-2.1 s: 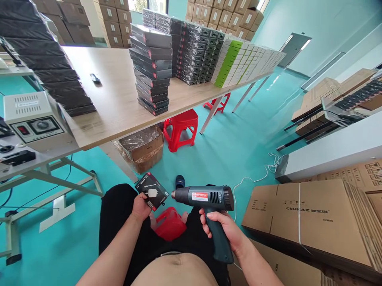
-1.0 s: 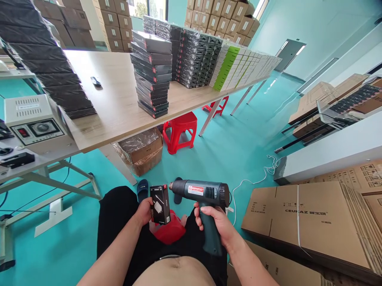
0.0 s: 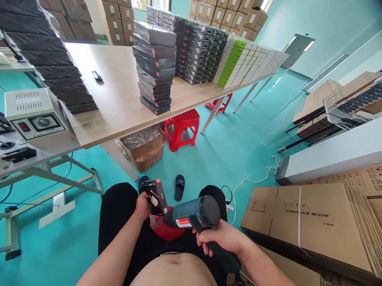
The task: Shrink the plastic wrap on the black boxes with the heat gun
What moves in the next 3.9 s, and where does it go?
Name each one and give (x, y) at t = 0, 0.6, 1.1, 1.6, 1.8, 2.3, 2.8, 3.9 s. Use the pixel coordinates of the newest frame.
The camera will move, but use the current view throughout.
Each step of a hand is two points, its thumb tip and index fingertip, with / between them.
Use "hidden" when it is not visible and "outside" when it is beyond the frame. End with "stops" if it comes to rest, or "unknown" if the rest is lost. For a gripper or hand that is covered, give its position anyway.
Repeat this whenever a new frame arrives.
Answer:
dark teal heat gun: (197, 214) (202, 212) (207, 207) (214, 195) (211, 192) (198, 188) (181, 205) (209, 178)
left hand: (151, 196)/(150, 195) (150, 195)/(149, 193) (149, 190)/(152, 191) (151, 188)/(165, 186) (152, 189)/(165, 188) (154, 188)/(165, 192) (153, 189)/(161, 190) (148, 189)/(160, 186)
right hand: (200, 235)/(194, 232) (202, 232)/(196, 229) (206, 227)/(198, 225) (212, 207)/(206, 205) (209, 203)/(202, 201) (199, 202)/(191, 201) (187, 227)/(182, 225) (205, 188)/(200, 187)

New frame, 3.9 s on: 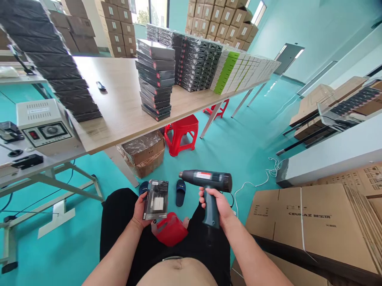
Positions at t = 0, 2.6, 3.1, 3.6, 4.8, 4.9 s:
dark teal heat gun: (210, 180) hidden (223, 203) (215, 200) (220, 197) (222, 198)
plastic-wrapped black box: (156, 200) (113, 102) stops
plastic-wrapped black box: hidden (164, 195) (171, 202) (171, 205) (165, 206) (162, 205)
left hand: (151, 193)/(162, 191) (164, 197)/(163, 189) (173, 207)/(171, 202) (171, 209)/(170, 205) (164, 201)/(164, 196) (160, 197)/(162, 196)

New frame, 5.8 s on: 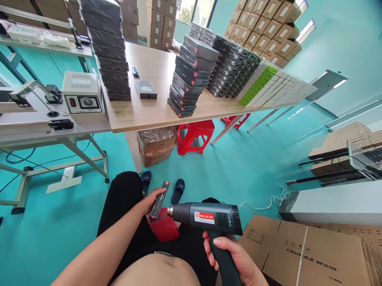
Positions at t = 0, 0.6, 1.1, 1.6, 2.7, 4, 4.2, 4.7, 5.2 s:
dark teal heat gun: (212, 218) (198, 205) (198, 202) (193, 188) (215, 196) (202, 183) (207, 187) (202, 208) (199, 203)
plastic-wrapped black box: (159, 199) (159, 203) (155, 195) (157, 195) (163, 196) (162, 196) (162, 193) (160, 191) (157, 186)
left hand: (164, 189)/(166, 192) (163, 187)/(165, 188) (156, 181)/(160, 188) (155, 183)/(164, 187) (160, 184)/(168, 190) (160, 185)/(166, 191) (158, 184)/(165, 189) (156, 182)/(163, 184) (153, 178)/(159, 181)
right hand: (216, 240)/(205, 236) (197, 222)/(192, 220) (200, 218)/(192, 216) (192, 203)/(187, 201) (214, 207)/(207, 204) (199, 196)/(194, 195) (204, 201)/(199, 200) (201, 227)/(194, 224) (201, 222)/(194, 217)

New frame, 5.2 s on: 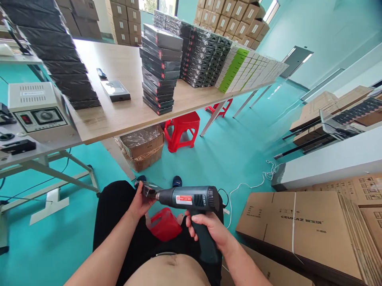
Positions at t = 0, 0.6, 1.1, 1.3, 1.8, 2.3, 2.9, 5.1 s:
dark teal heat gun: (192, 199) (198, 198) (193, 199) (183, 196) (196, 196) (198, 199) (205, 205) (197, 216)
left hand: (145, 183)/(152, 185) (145, 184)/(152, 189) (147, 185)/(152, 190) (149, 185)/(151, 189) (148, 185)/(151, 189) (149, 190)/(152, 187) (147, 196)/(148, 191) unknown
right hand: (196, 216)/(190, 213) (198, 213)/(192, 211) (191, 218)/(186, 216) (184, 215)/(180, 213) (190, 211)/(187, 210) (199, 217)/(191, 214) (206, 223)/(198, 220) (203, 237)/(196, 234)

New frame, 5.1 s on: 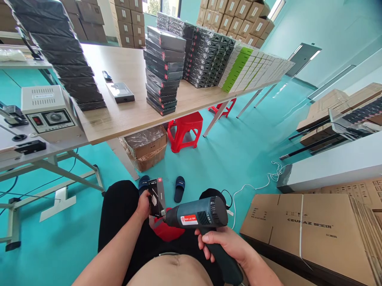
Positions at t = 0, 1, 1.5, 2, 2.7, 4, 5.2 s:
dark teal heat gun: (199, 215) (206, 188) (187, 190) (189, 180) (191, 210) (195, 212) (211, 200)
plastic-wrapped black box: hidden (156, 199) (155, 201) (157, 201) (157, 195) (155, 192) (158, 191)
right hand: (205, 236)/(198, 234) (205, 198)/(198, 197) (190, 210)/(185, 208) (189, 200)/(184, 198) (201, 227)/(195, 225) (201, 229)/(193, 226) (212, 215)/(203, 213)

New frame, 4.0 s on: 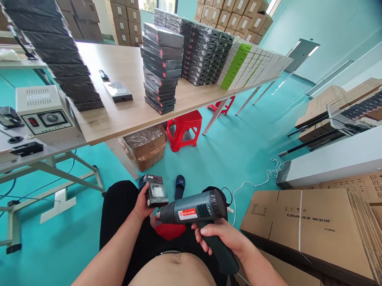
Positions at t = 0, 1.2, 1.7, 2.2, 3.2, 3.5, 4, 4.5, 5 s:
dark teal heat gun: (197, 211) (213, 198) (212, 203) (211, 200) (216, 196) (211, 194) (200, 214) (216, 202) (221, 196)
plastic-wrapped black box: (156, 191) (159, 190) (160, 195) (162, 200) (165, 193) (165, 193) (156, 197) (162, 201) (170, 196)
right hand: (203, 227)/(195, 224) (213, 214)/(205, 211) (213, 222)/(205, 219) (214, 217)/(205, 214) (216, 211)/(208, 209) (212, 208)/(205, 207) (207, 236)/(198, 231) (218, 220)/(210, 218) (222, 210)/(215, 208)

